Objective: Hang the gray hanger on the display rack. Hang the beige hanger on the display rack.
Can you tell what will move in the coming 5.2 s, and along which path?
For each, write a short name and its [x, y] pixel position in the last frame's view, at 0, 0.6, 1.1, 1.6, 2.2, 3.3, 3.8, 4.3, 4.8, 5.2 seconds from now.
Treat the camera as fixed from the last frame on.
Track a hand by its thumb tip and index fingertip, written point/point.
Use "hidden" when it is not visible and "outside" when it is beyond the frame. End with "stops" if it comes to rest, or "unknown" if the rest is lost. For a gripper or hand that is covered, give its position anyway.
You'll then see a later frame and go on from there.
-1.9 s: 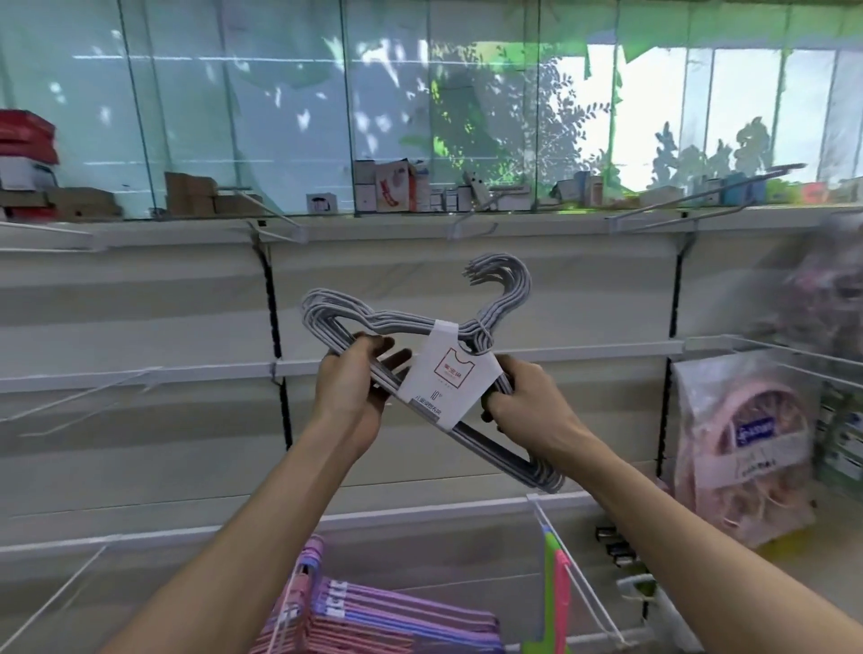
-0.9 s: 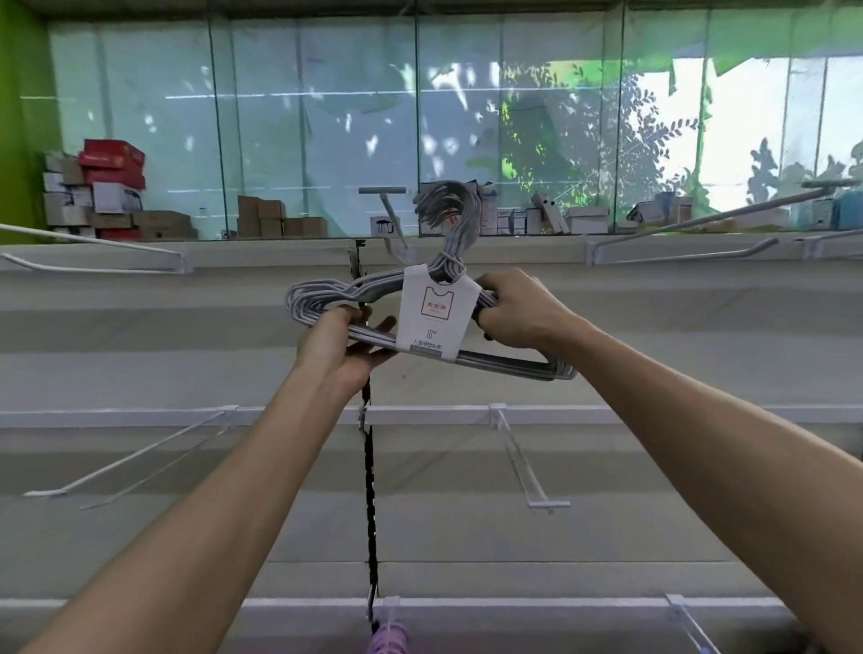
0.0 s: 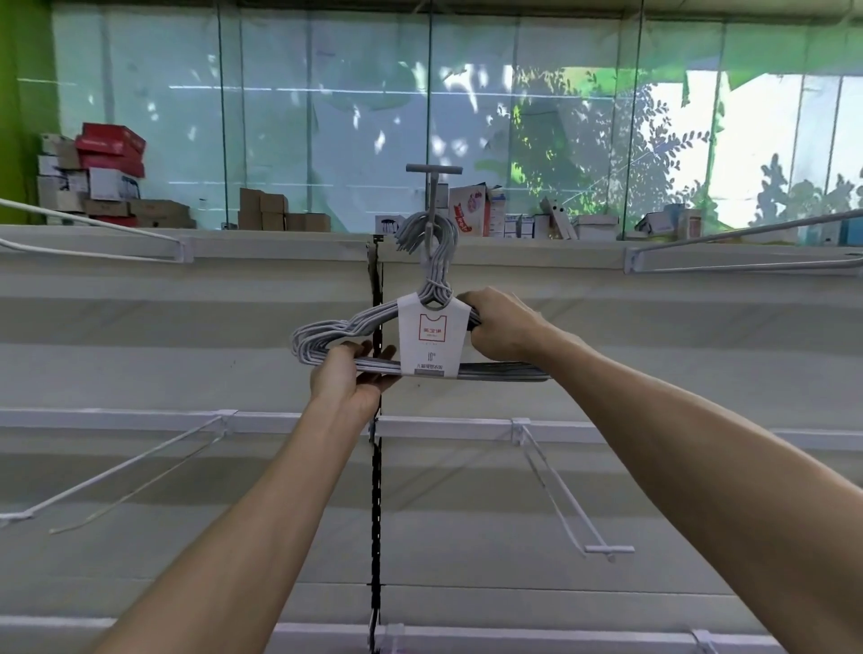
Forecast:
bundle of gray hangers: [431, 330] [435, 330] [429, 327] [416, 324] [416, 324] hidden hidden hidden hidden hidden
left hand: [374, 352]/[375, 344] [379, 352]/[383, 348] [398, 362]/[405, 370] [450, 395]/[456, 388] outside unknown
right hand: [468, 327]/[454, 327] [470, 330]/[457, 320] [487, 345]/[483, 303] [606, 386]/[586, 363] outside unknown

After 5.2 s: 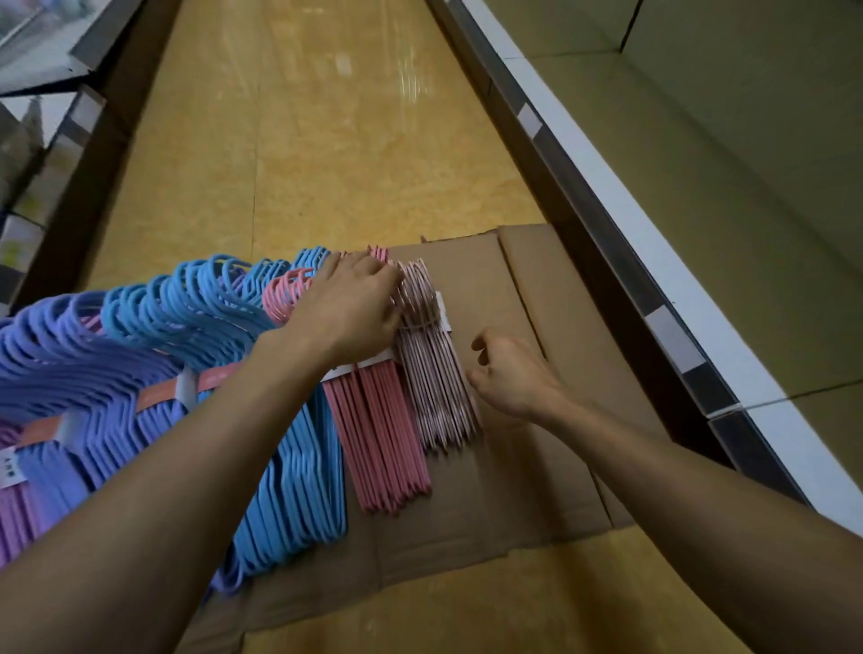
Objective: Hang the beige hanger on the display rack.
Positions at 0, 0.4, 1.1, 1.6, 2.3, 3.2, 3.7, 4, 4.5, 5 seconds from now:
bundle of beige hangers: [431, 353] [431, 353] [443, 332] [464, 276] [395, 209] [281, 177] hidden hidden hidden hidden
left hand: [399, 300]/[396, 276] [413, 290]/[416, 277] [405, 289]/[405, 264] [398, 252]/[396, 238] [298, 125]/[299, 159] unknown
right hand: [469, 366]/[473, 344] [439, 391]/[479, 347] [415, 368]/[469, 337] [476, 325]/[509, 288] [429, 255]/[420, 235] unknown

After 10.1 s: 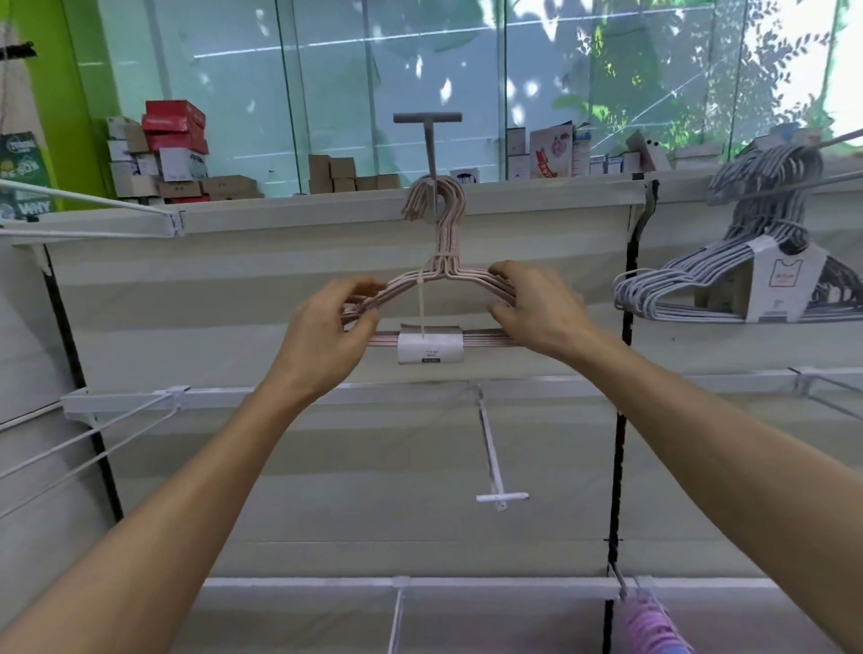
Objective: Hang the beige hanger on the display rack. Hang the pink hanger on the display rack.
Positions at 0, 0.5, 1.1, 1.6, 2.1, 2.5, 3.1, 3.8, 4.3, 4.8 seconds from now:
bundle of beige hangers: [440, 297] [438, 316] [438, 316] hidden hidden hidden hidden hidden hidden hidden
left hand: [373, 309]/[383, 282] [469, 345]/[478, 323] outside unknown
right hand: [494, 298]/[489, 278] [585, 358]/[581, 345] outside unknown

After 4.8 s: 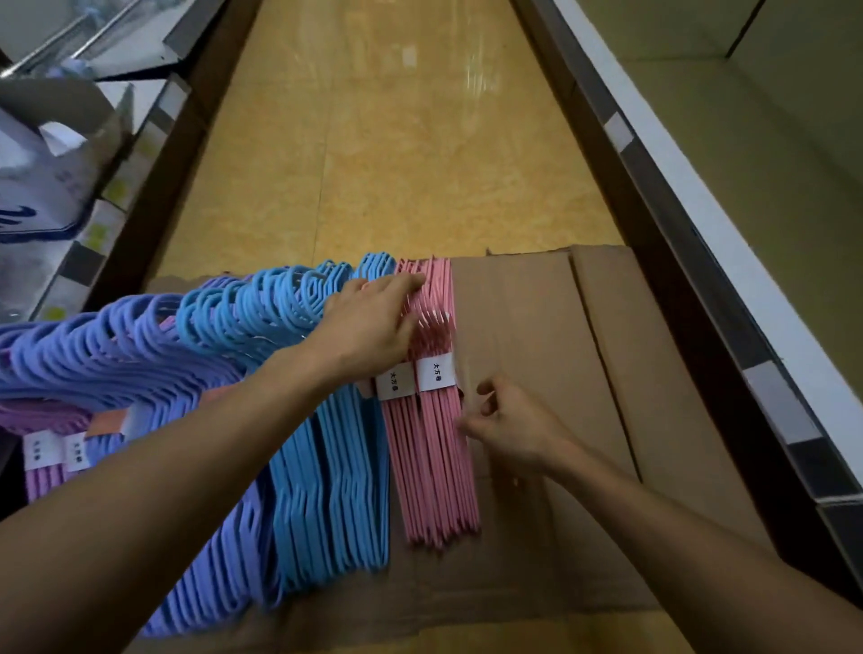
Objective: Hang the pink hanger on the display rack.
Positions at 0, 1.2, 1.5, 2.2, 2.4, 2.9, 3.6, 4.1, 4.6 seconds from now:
bundle of pink hangers: [425, 394] [451, 382] [468, 376] [522, 305] [516, 293] [500, 282] hidden hidden hidden
left hand: [417, 311]/[418, 273] [457, 294]/[462, 266] [446, 269]/[445, 242] [455, 271]/[437, 287] [432, 205]/[444, 224] [352, 162]/[367, 163] unknown
right hand: [454, 417]/[473, 388] [402, 414]/[480, 393] [435, 422]/[502, 383] [584, 361]/[596, 304] [618, 367]/[606, 288] [637, 314]/[615, 220] unknown

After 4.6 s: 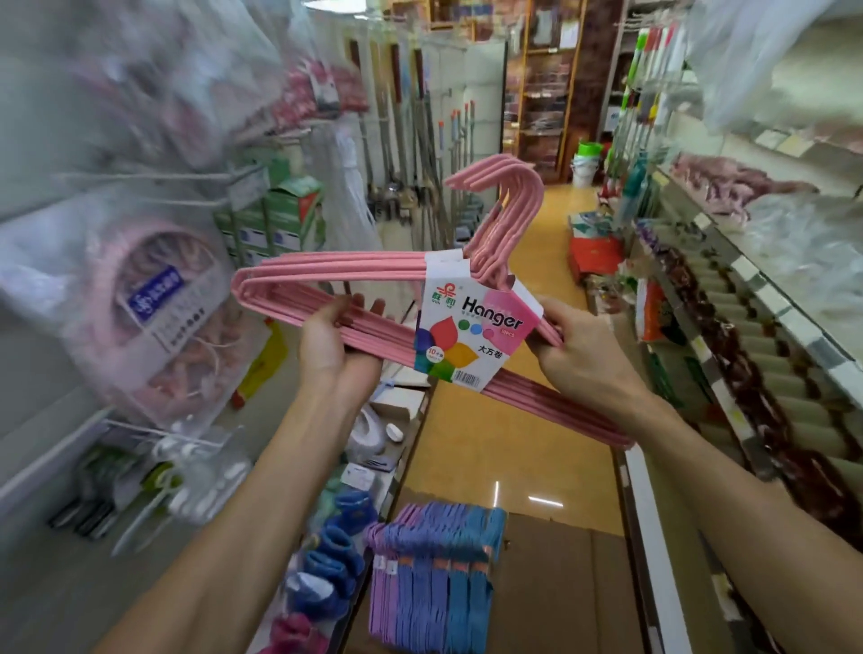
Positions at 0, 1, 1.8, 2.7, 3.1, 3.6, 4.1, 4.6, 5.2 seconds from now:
bundle of pink hangers: [465, 330] outside hidden hidden hidden hidden hidden hidden hidden
right hand: [528, 332]/[510, 302] [87, 483]/outside unknown

